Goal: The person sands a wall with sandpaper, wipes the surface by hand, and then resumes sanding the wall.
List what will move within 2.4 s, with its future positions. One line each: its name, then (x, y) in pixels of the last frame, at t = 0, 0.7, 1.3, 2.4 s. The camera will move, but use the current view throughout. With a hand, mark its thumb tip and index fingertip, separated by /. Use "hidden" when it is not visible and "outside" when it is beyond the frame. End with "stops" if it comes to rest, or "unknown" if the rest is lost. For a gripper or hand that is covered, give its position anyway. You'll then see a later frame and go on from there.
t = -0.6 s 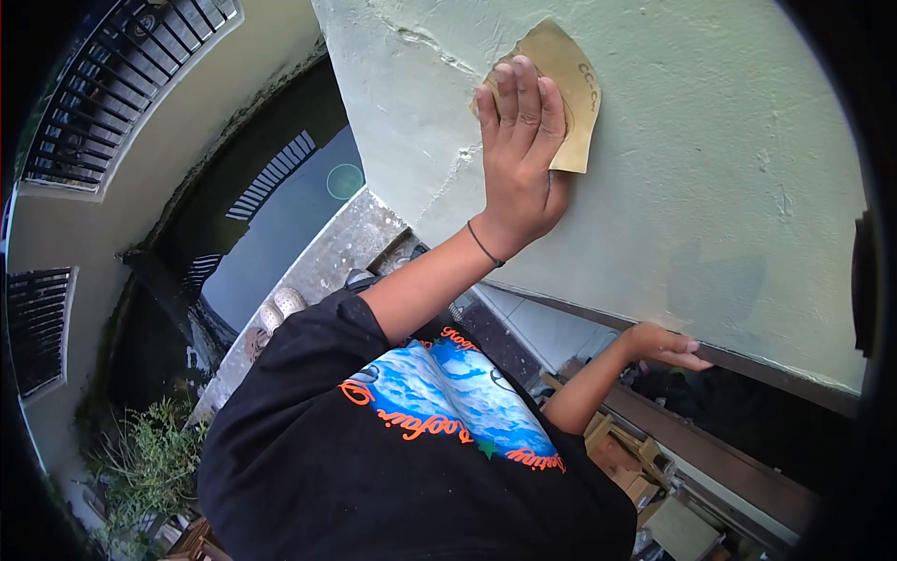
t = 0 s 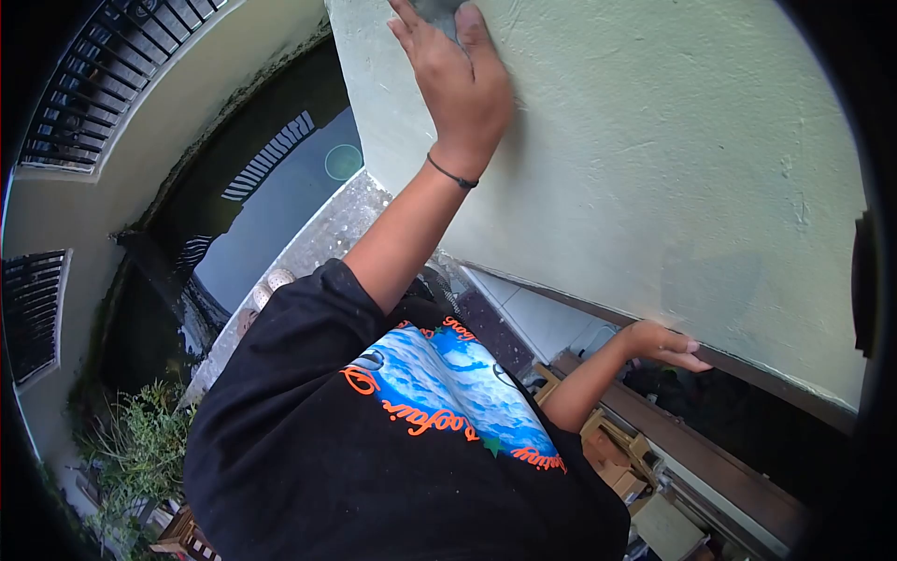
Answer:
folded sheet of sandpaper: (440, 14) (576, 104) hidden outside
left hand: (497, 27)/outside (543, 110)/(548, 58) (507, 78)/outside (482, 30)/outside

